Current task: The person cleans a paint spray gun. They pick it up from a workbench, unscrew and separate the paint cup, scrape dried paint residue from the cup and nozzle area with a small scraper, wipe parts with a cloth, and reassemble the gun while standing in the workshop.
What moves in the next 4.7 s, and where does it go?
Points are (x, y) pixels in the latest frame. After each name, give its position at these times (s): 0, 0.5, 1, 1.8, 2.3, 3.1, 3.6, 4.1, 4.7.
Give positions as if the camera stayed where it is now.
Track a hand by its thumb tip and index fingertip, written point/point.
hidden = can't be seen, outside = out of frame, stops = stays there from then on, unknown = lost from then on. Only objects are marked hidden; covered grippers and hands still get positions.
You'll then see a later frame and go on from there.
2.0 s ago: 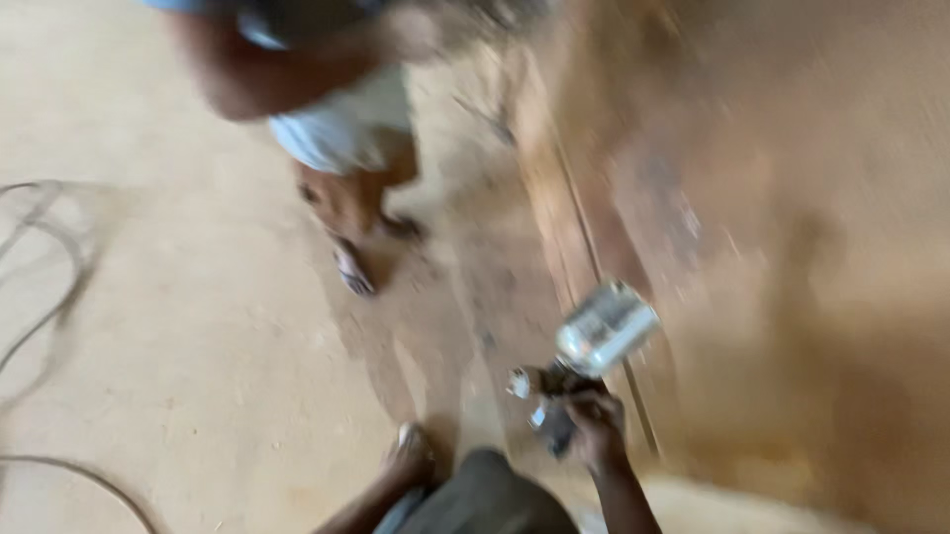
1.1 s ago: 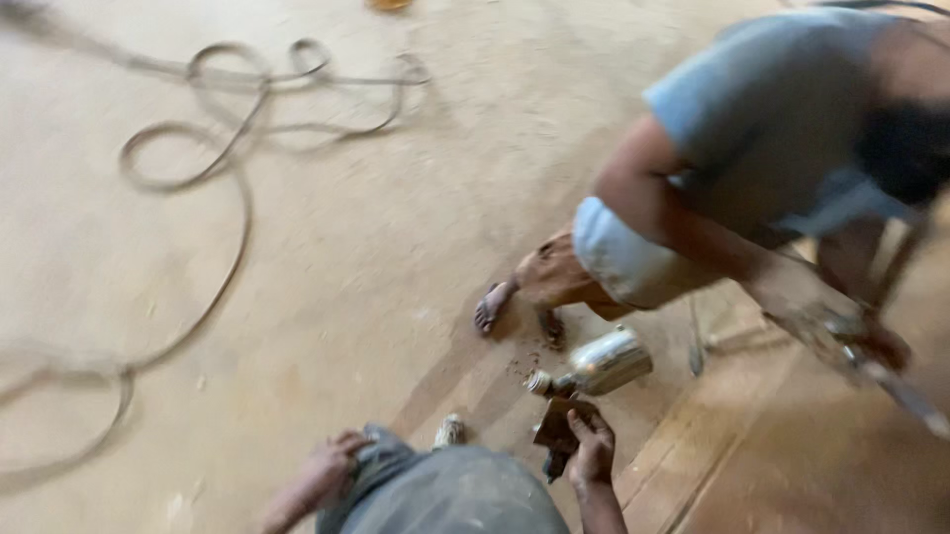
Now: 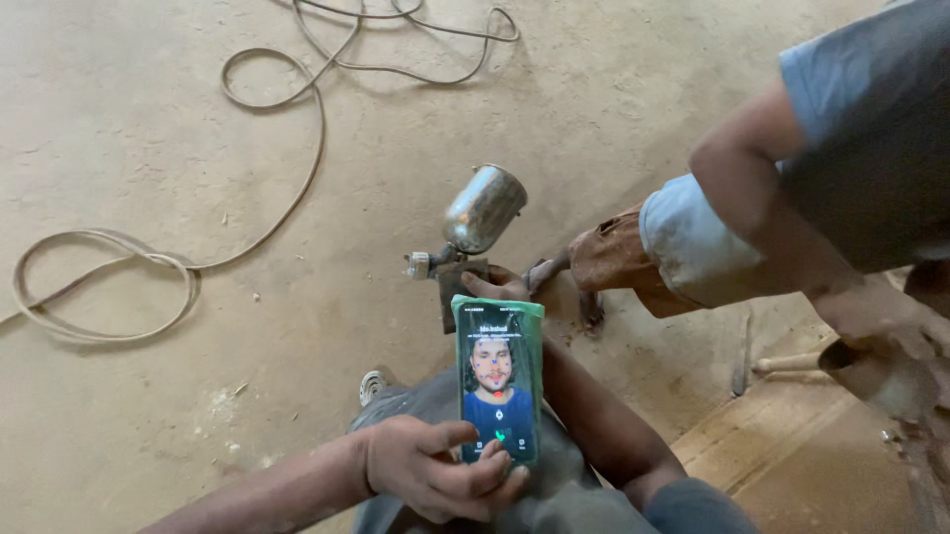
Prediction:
paint spray gun with metal cup: (466, 242) (440, 224) (421, 249) (425, 240) (440, 244) (548, 309) (569, 426) (578, 444) (580, 361)
flat metal scraper blade: (463, 291) (433, 283) (418, 314) (419, 313) (428, 307) (529, 349) (546, 445) (554, 460) (565, 403)
smartphone in green plastic wrap: (497, 381) (459, 371) (454, 396) (450, 392) (456, 385) (421, 355) (412, 327) (349, 397) (359, 394)
left hand: (484, 445)/(514, 467) (435, 432)/(450, 433) (395, 481)/(413, 400) (407, 418)/(431, 380) (436, 408)/(442, 383) (383, 362)/(461, 352) (405, 316)/(440, 309) (403, 401)/(385, 408) (376, 398)/(371, 418)
right hand: (465, 275)/(457, 275) (441, 264)/(435, 264) (429, 295)/(425, 294) (430, 296)/(423, 291) (441, 295)/(434, 286) (531, 333)/(534, 333) (545, 418)/(551, 428) (555, 449)/(562, 455) (565, 398)/(570, 393)

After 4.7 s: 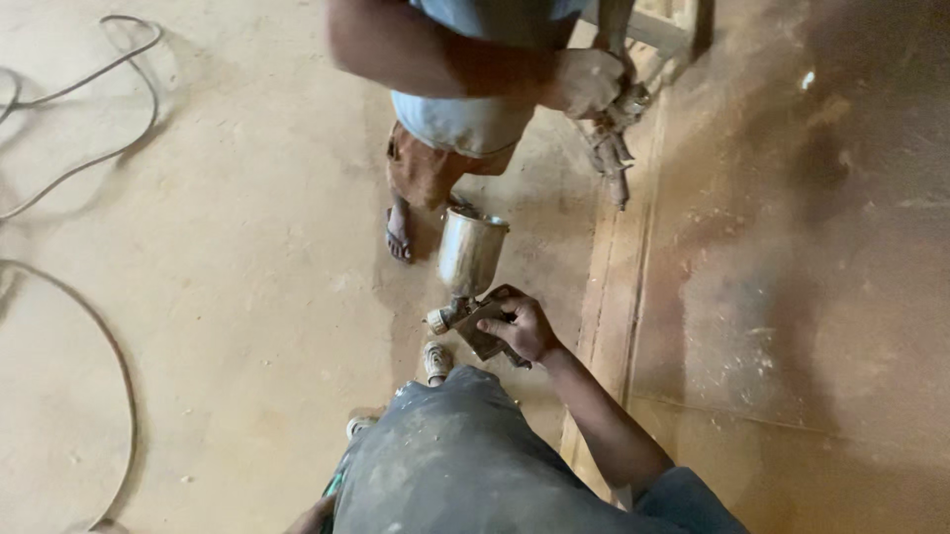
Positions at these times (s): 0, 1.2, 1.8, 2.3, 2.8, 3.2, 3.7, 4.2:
paint spray gun with metal cup: (465, 288) (365, 380) (286, 346) (126, 385) outside outside outside outside
flat metal scraper blade: (484, 329) hidden hidden (174, 448) (27, 449) outside outside (86, 210)
left hand: (351, 470)/(365, 484) (336, 434)/(294, 322) (317, 453)/(280, 413) (238, 448)/(188, 414) outside outside outside outside
right hand: (481, 325)/(481, 317) (404, 367)/(371, 348) (301, 377)/(296, 368) (164, 432)/(150, 425) (35, 437)/outside outside outside (79, 222)/(68, 216)

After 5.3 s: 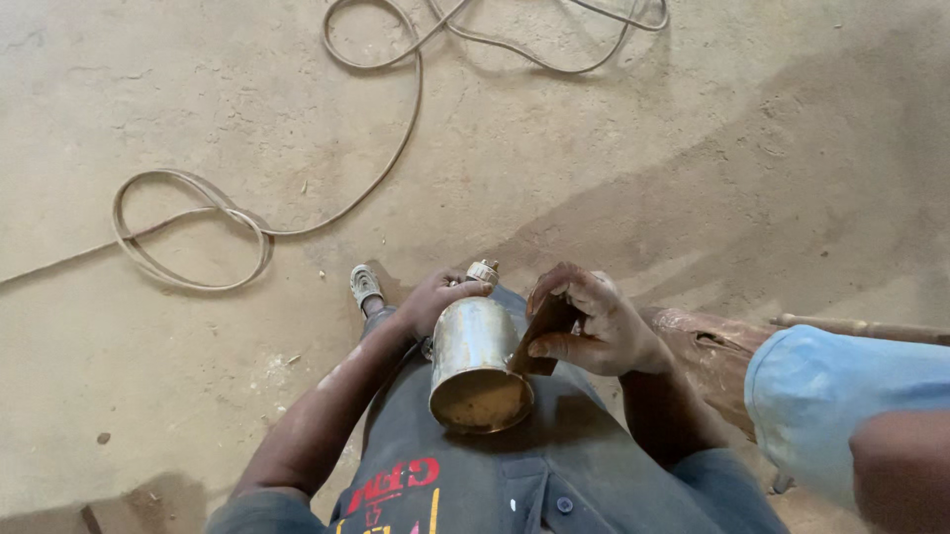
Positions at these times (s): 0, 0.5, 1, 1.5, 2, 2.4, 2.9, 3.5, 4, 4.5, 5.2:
paint spray gun with metal cup: (475, 334) (481, 329) (485, 324) (457, 233) (463, 216) (475, 277) (504, 311) (523, 300) (521, 310) (525, 316) (531, 334)
flat metal scraper blade: (543, 334) (556, 326) (564, 335) (604, 297) (628, 279) (591, 317) (576, 282) (576, 288) (563, 286) (563, 296) (574, 294)
left hand: (485, 288)/(482, 305) (495, 292)/(492, 309) (495, 283)/(497, 305) (455, 204)/(454, 214) (477, 182)/(417, 165) (504, 315)/(447, 237) (529, 374)/(506, 278) (529, 362)/(536, 274) (527, 340)/(552, 299) (509, 360)/(538, 327) (500, 380)/(508, 359)
right hand: (531, 347)/(533, 297) (551, 336)/(566, 296) (562, 341)/(584, 306) (593, 297)/(622, 264) (638, 274)/(663, 259) (604, 336)/(604, 319) (559, 358)/(550, 349) (568, 352)/(557, 348) (561, 372)/(562, 361) (570, 383)/(564, 369) (565, 371)/(557, 356)

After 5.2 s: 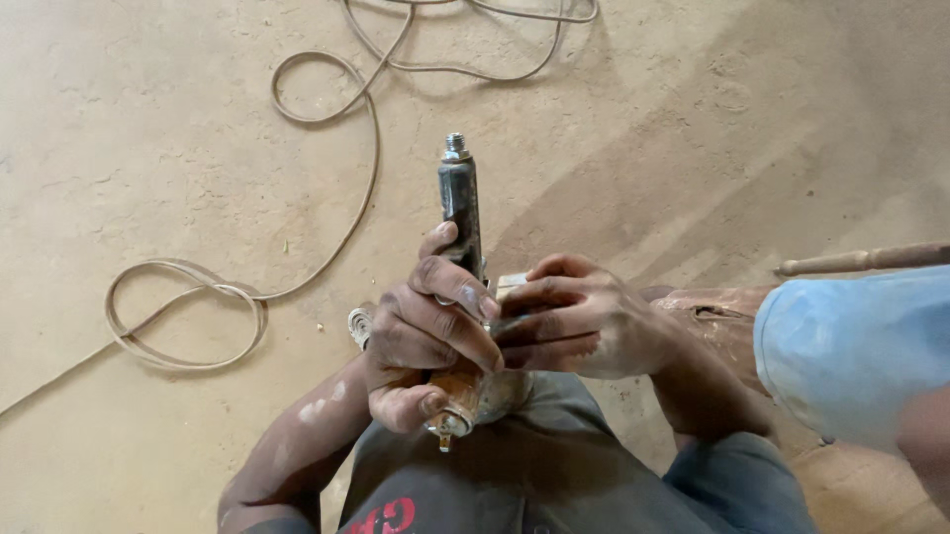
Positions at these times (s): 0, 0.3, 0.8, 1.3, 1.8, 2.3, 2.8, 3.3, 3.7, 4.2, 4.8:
paint spray gun with metal cup: (468, 344) (476, 359) (476, 356) (477, 361) (491, 338) (488, 310) (488, 304) (498, 312) (507, 301) stops
flat metal scraper blade: (512, 294) (516, 302) (517, 310) (518, 313) (529, 301) (547, 314) (552, 323) (552, 310) (568, 310) (567, 296) (566, 286)
left hand: (438, 397)/(454, 373) (446, 413)/(466, 389) (438, 399)/(464, 388) (450, 423)/(472, 406) (460, 376)/(479, 375) (456, 327)/(480, 333) (462, 316)/(487, 323) (478, 331)/(496, 335) (496, 313)/(510, 323) (496, 313)/(510, 319) (485, 316)/(504, 322)
right hand: (521, 371)/(506, 358) (525, 379)/(519, 371) (532, 376)/(519, 374) (534, 372)/(528, 369) (537, 368)/(532, 363) (548, 366)/(543, 359) (543, 367)/(537, 362) (544, 364)/(538, 355) (545, 368)/(536, 357) (546, 350)/(536, 342) (540, 330)/(538, 321)

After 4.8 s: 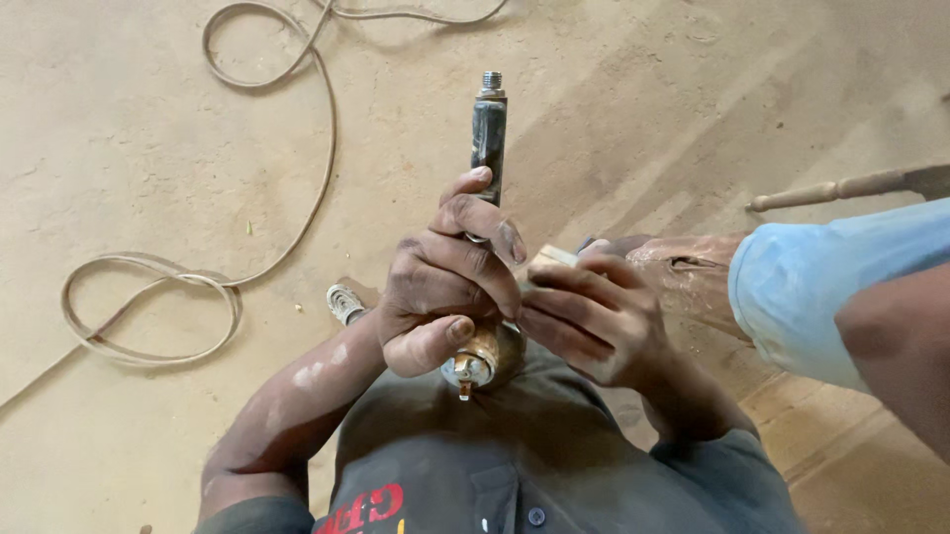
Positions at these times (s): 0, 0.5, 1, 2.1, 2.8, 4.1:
paint spray gun with metal cup: (478, 304) (480, 306) (465, 307) (463, 313) (460, 295) (414, 305)
flat metal scraper blade: (546, 270) (554, 268) (538, 273) (515, 283) (511, 272) (464, 256)
left hand: (461, 325)/(483, 323) (457, 331)/(484, 322) (439, 324)/(473, 315) (432, 317)/(466, 310) (471, 283)/(486, 269) (386, 298)/(406, 277)
right hand: (522, 319)/(519, 311) (530, 310)/(523, 297) (528, 297)/(525, 292) (510, 292)/(515, 286) (522, 254)/(518, 244) (471, 275)/(465, 278)

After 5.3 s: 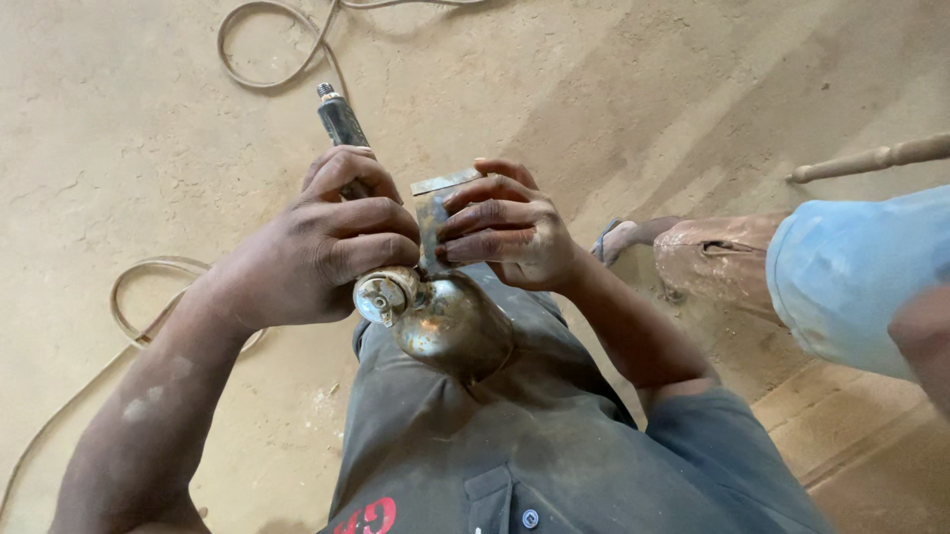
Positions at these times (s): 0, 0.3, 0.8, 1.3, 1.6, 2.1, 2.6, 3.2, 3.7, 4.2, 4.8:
paint spray gun with metal cup: (414, 279) (417, 283) (414, 295) (409, 313) (409, 314) (412, 311) (412, 307) (410, 303) (412, 301) (422, 288) (418, 290)
flat metal scraper blade: (444, 220) (448, 218) (448, 264) (457, 239) (444, 241) (448, 241) (434, 240) (464, 227) (462, 249) (482, 213) (461, 214)
left hand: (376, 275)/(414, 260) (400, 287)/(421, 266) (402, 311)/(414, 283) (399, 337)/(401, 317) (399, 330)/(406, 308) (406, 329)/(401, 308) (408, 327)/(402, 301) (404, 313)/(407, 283) (404, 314)/(408, 290) (416, 289)/(422, 270) (416, 286)/(421, 261)
right hand: (454, 246)/(447, 257) (453, 247)/(452, 254) (458, 276)/(462, 264) (474, 297)/(478, 311) (475, 305)/(474, 311) (474, 297)/(465, 300) (466, 305)/(455, 291) (465, 295)/(462, 291) (453, 282)/(461, 278) (466, 263)/(471, 256) (452, 262)/(455, 258)

